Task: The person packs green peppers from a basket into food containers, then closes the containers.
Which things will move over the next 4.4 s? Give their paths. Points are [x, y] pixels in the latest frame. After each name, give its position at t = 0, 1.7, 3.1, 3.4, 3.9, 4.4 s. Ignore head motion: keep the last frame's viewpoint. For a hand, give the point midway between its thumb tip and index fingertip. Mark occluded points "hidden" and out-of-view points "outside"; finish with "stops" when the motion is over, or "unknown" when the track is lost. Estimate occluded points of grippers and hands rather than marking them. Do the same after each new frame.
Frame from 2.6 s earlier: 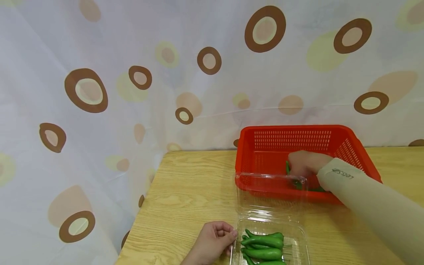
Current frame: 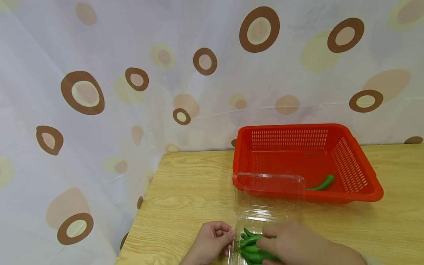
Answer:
green pepper: [254, 249] [265, 251] stops
green pepper: [325, 184] [310, 174] [259, 238] [260, 238] [285, 250] [285, 250]
right hand: [263, 252] [318, 176] [278, 252] [276, 250] [292, 232] unknown

